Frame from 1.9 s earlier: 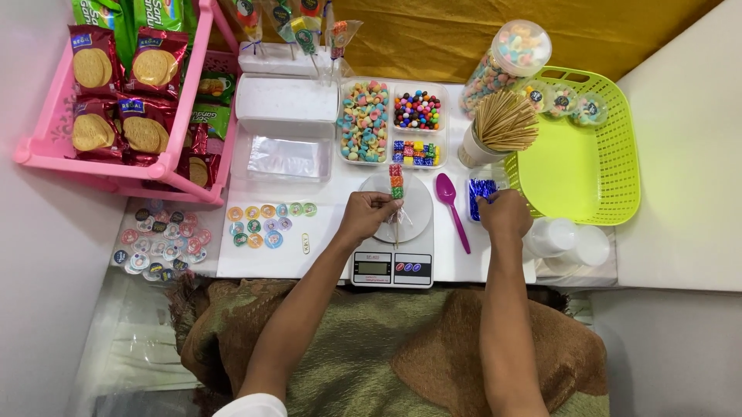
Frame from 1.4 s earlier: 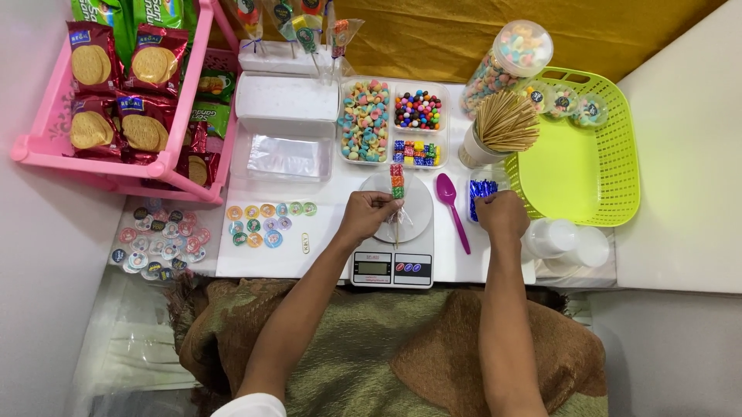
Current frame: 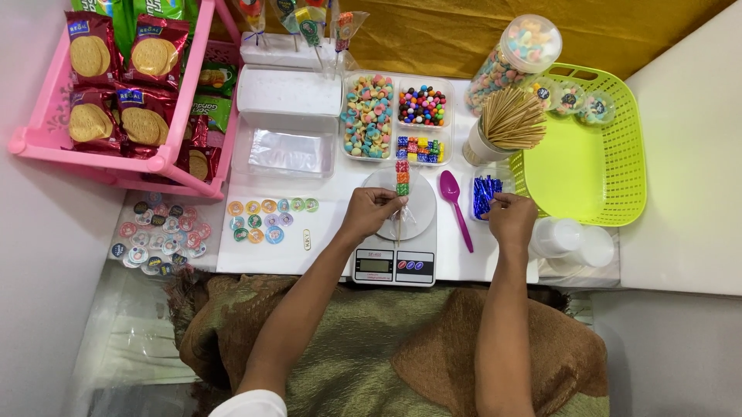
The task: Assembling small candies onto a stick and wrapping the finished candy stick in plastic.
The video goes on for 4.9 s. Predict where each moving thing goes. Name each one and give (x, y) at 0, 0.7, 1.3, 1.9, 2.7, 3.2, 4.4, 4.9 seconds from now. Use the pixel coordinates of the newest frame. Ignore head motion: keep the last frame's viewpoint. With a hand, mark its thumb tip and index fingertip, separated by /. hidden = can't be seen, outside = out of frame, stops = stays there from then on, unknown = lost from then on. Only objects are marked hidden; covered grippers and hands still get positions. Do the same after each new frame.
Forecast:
candy stick in clear plastic wrapper: (402, 189) (403, 190) (403, 190) (408, 189) (413, 204) (420, 231) (402, 186) (397, 180)
blue twist tie: (488, 203) (501, 194) (410, 198) (393, 188) (398, 200) (410, 219) (385, 189) (382, 184)
left hand: (404, 203)/(400, 201) (405, 202)/(401, 201) (405, 204)/(401, 202) (403, 204)/(402, 201) (401, 210)/(402, 211) (408, 235)/(408, 236) (393, 193)/(398, 200) (390, 188)/(394, 193)
right hand: (496, 206)/(494, 199) (503, 203)/(509, 192) (410, 204)/(409, 194) (413, 201)/(410, 200) (424, 210)/(420, 210) (421, 220)/(421, 223) (401, 194)/(408, 197) (396, 194)/(401, 191)

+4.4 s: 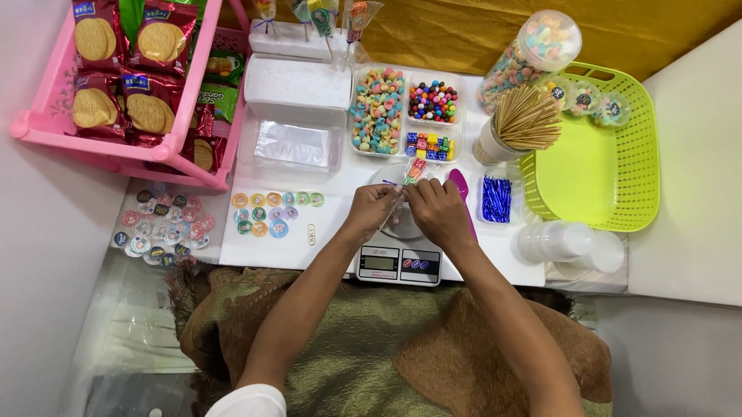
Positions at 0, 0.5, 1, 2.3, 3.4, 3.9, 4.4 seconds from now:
left hand: (400, 188)/(404, 195) (397, 182)/(401, 187) (401, 185)/(402, 189) (402, 195)/(406, 197) (404, 190)/(405, 189) (411, 196)/(414, 192) (409, 201)/(415, 191)

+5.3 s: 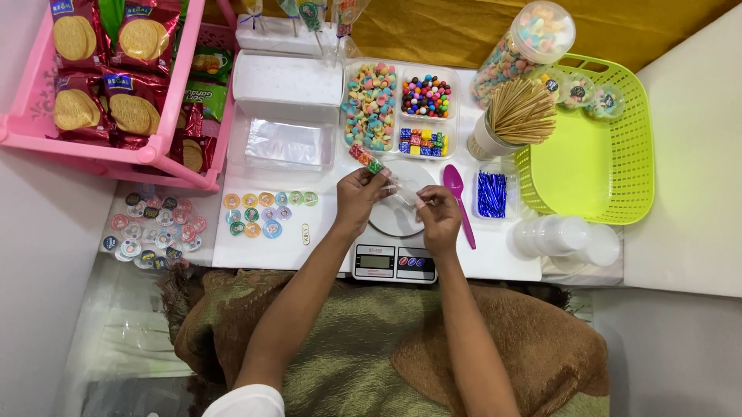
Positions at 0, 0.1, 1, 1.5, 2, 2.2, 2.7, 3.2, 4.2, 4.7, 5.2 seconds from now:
candy stick in clear plastic wrapper: (376, 168) (378, 167) (391, 172) (393, 172) (391, 171) (386, 168) (397, 175) (396, 175) (381, 167) (383, 166) (405, 180)
left hand: (387, 172)/(385, 173) (388, 171)/(386, 173) (401, 179)/(396, 185) (404, 180)/(400, 188) (402, 178)/(398, 187) (396, 173)/(393, 181) (409, 182)/(402, 193) (411, 182)/(404, 193) (392, 172)/(387, 181) (393, 171)/(389, 179) (412, 192)/(403, 196)
right hand: (418, 200)/(423, 197) (417, 199)/(418, 198) (404, 199)/(408, 192) (410, 196)/(412, 192) (403, 201)/(420, 183) (412, 201)/(420, 183) (411, 196)/(413, 196) (404, 199)/(423, 187) (419, 202)/(418, 210) (429, 202)/(433, 202) (413, 200)/(421, 199)

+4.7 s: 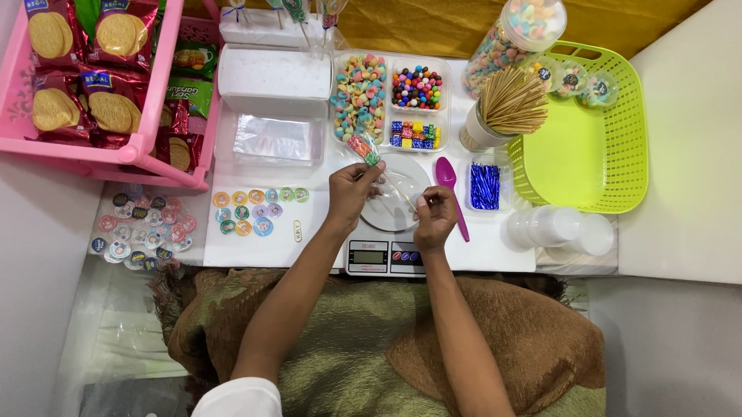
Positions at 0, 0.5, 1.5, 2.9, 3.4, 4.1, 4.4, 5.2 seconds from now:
candy stick in clear plastic wrapper: (373, 161) (396, 175) (394, 173) (378, 161) stops
left hand: (383, 166)/(379, 174) (403, 187)/(395, 191) (405, 182)/(399, 190) (389, 167)/(384, 176) (384, 165)/(381, 173) stops
right hand: (421, 196)/(426, 197) (405, 194)/(413, 193) (401, 192)/(430, 189) (395, 200)/(394, 188) (401, 196)/(400, 179) (401, 200)/(398, 180) (402, 200)/(398, 182) (419, 198)/(427, 173)

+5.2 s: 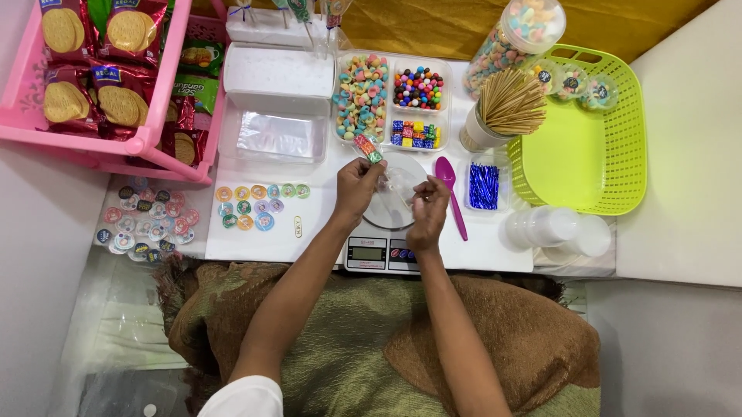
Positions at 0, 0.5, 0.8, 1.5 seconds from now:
candy stick in clear plastic wrapper: (376, 158) (404, 191) (395, 191) (389, 191)
left hand: (385, 165)/(380, 172) (406, 205)/(398, 194) (393, 191)/(385, 179) (381, 200)/(376, 166)
right hand: (421, 196)/(429, 172) (410, 186)/(412, 188) (402, 186)/(404, 192) (397, 187)/(402, 188)

